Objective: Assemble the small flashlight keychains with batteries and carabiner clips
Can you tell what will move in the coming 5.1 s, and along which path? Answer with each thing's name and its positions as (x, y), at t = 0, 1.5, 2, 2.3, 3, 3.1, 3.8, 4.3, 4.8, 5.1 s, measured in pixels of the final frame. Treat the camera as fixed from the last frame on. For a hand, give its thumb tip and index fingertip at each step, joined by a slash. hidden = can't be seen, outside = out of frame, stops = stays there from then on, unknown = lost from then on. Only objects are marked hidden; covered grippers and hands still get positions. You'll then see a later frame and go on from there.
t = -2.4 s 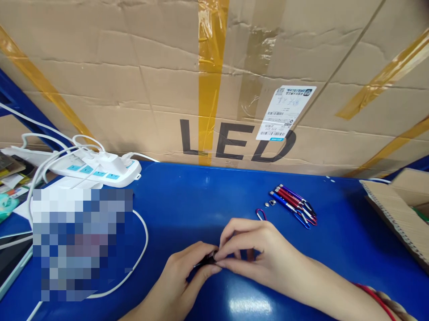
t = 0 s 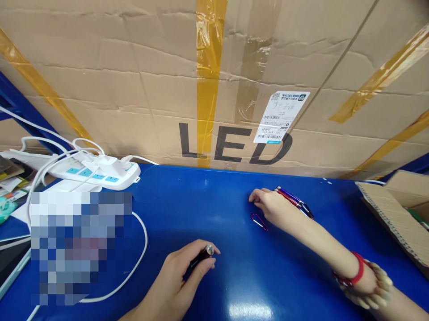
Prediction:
black mini flashlight: (202, 256) (200, 253) (203, 259) (203, 258) (202, 256) (200, 258) (205, 268) (201, 254) (208, 262) (206, 264)
silver button battery: hidden (249, 211) (212, 251) hidden hidden hidden hidden hidden hidden hidden
silver flashlight end cap: (263, 209) (263, 209) (263, 209) (263, 209) (248, 210) (235, 224) (216, 259) (210, 247) (217, 259) (212, 263)
left hand: (212, 254)/(220, 260) (211, 251)/(219, 257) (213, 260)/(217, 273) (212, 258)/(219, 265) (212, 255)/(219, 261) (212, 255)/(219, 259) (214, 269)/(218, 277) (205, 256)/(219, 245) (209, 263)/(221, 267) (204, 258)/(217, 255)
right hand: (258, 202)/(250, 202) (249, 209)/(253, 212) (216, 259)/(210, 259) (230, 244)/(223, 238) (245, 212)/(241, 211) (232, 233)/(234, 227) (213, 270)/(219, 263) (209, 259)/(221, 253) (219, 261)/(217, 266) (206, 269)/(222, 268)

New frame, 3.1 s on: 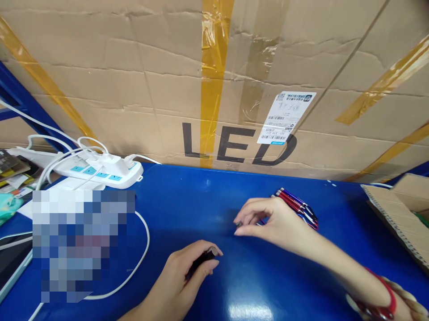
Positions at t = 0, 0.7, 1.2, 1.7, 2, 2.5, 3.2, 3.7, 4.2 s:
black mini flashlight: (202, 259) (207, 269) (203, 255) (211, 263) (209, 265) (207, 256) (211, 262) (204, 255) (203, 255)
silver flashlight end cap: (239, 226) (219, 261) (214, 248) (221, 261) (215, 264) (216, 253) (218, 260) (216, 256) (218, 252)
left hand: (215, 255)/(221, 260) (216, 270)/(221, 278) (208, 257)/(222, 246) (211, 264)/(223, 268) (206, 259)/(220, 256) (209, 257)/(219, 262) (204, 260)/(220, 263) (208, 256)/(217, 264) (210, 257)/(216, 259)
right hand: (235, 234)/(236, 228) (216, 271)/(222, 264) (212, 260)/(224, 255) (222, 262)/(220, 267) (209, 270)/(224, 270) (220, 263)/(216, 249) (211, 263)/(222, 272) (223, 252)/(218, 253) (227, 246)/(221, 252)

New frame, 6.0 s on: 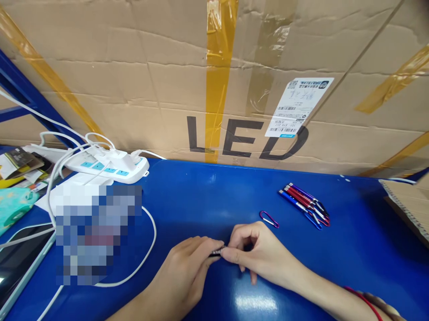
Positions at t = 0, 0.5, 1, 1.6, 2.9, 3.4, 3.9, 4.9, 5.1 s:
black mini flashlight: (214, 253) (213, 256) (215, 253) (206, 247) (205, 263) (204, 257) (194, 241) (202, 229) (214, 217)
silver flashlight end cap: (222, 252) (227, 256) (224, 252) (221, 239) hidden hidden hidden hidden hidden
purple carabiner clip: (269, 219) (269, 219) (269, 219) (269, 219) hidden (227, 239) (214, 250) (225, 226) (234, 216)
left hand: (212, 250)/(227, 251) (217, 255)/(224, 265) (212, 253)/(228, 252) (218, 244)/(224, 242) (233, 250)/(233, 266) (226, 237)/(220, 257) (218, 237)/(203, 250) (214, 222)/(208, 238) (226, 212)/(223, 224)
right hand: (216, 261)/(230, 261) (234, 248)/(228, 259) (218, 261)/(229, 262) (273, 225)/(265, 216) (235, 261)/(213, 244) (252, 264)/(231, 254) (232, 259)/(216, 246) (242, 229)/(224, 218) (242, 221)/(230, 210)

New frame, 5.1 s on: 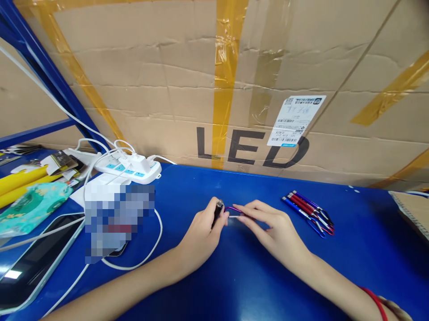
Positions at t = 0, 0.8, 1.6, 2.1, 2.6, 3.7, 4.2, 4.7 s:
black mini flashlight: (217, 214) (233, 201) (239, 204) (232, 212) (231, 221) (220, 218) (229, 222) (231, 218)
purple carabiner clip: (234, 212) (249, 202) (251, 196) (239, 212) (243, 221) hidden hidden hidden
bunch of red and blue flashlight keychains: (308, 214) (308, 214) (308, 214) (308, 208) (257, 196) (211, 195) (205, 194) (195, 196)
purple mini flashlight: (304, 200) (304, 200) (304, 200) (306, 198) hidden hidden hidden (194, 185)
left hand: (227, 210)/(224, 220) (245, 200)/(238, 207) (250, 204)/(248, 214) (234, 212)/(237, 215) (228, 217)/(236, 223) (205, 198)/(211, 187) (215, 196)/(213, 196) (222, 208)/(223, 219)
right hand: (241, 218)/(231, 209) (252, 208)/(244, 202) (256, 204)/(247, 195) (307, 220)/(305, 192) (259, 203)/(249, 186) (223, 222)/(220, 219) (232, 226)/(229, 223) (227, 222)/(221, 219)

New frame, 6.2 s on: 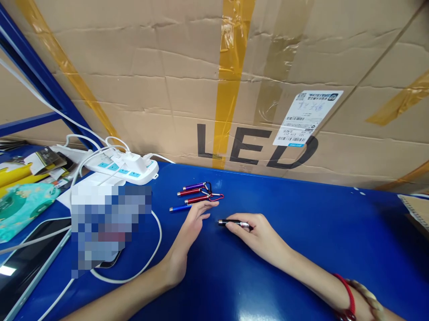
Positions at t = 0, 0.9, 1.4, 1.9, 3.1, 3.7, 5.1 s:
black mini flashlight: (234, 223) (218, 226) (213, 232) (206, 229) (210, 235) (210, 240) hidden
purple carabiner clip: hidden (240, 233) (230, 222) (226, 227) (221, 216) (224, 210) hidden
purple mini flashlight: (193, 186) (193, 186) (193, 186) (193, 186) (193, 186) (193, 186) (202, 219)
black carabiner clip: (208, 188) (208, 188) (208, 188) (208, 188) (208, 188) (208, 188) (215, 217)
left hand: (204, 212)/(217, 204) (218, 225)/(217, 225) (227, 229)/(226, 227) (220, 225)/(222, 233) (222, 232)/(222, 240) (211, 237)/(218, 238) (209, 216)/(212, 228)
right hand: (224, 222)/(218, 228) (223, 239)/(212, 219) (233, 222)/(216, 209) (232, 232)/(220, 238) (224, 219)/(215, 218) (225, 211)/(222, 213) (219, 221)/(205, 210)

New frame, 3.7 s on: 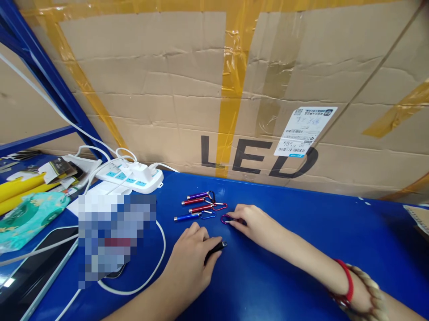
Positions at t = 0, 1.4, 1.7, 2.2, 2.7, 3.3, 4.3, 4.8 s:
black mini flashlight: (214, 250) hidden (203, 224) stops
purple mini flashlight: (197, 196) (206, 229) (208, 243) (217, 244) (217, 248) (207, 252) (227, 268) (217, 248)
black carabiner clip: (212, 197) (220, 226) (228, 237) (232, 241) (227, 243) (226, 242) (233, 221) (254, 221)
left hand: (215, 247)/(223, 248) (214, 226)/(217, 238) (222, 235)/(220, 253) (225, 243)/(231, 253) (226, 244)/(227, 261) (224, 240)/(223, 258) (238, 266)/(237, 278) (224, 248)/(228, 246)
right hand: (229, 220)/(226, 222) (224, 231)/(210, 219) (232, 246)/(222, 237) (236, 253)/(222, 253) (237, 252)/(227, 247) (236, 250)/(221, 224) (240, 225)/(225, 212) (243, 220)/(236, 213)

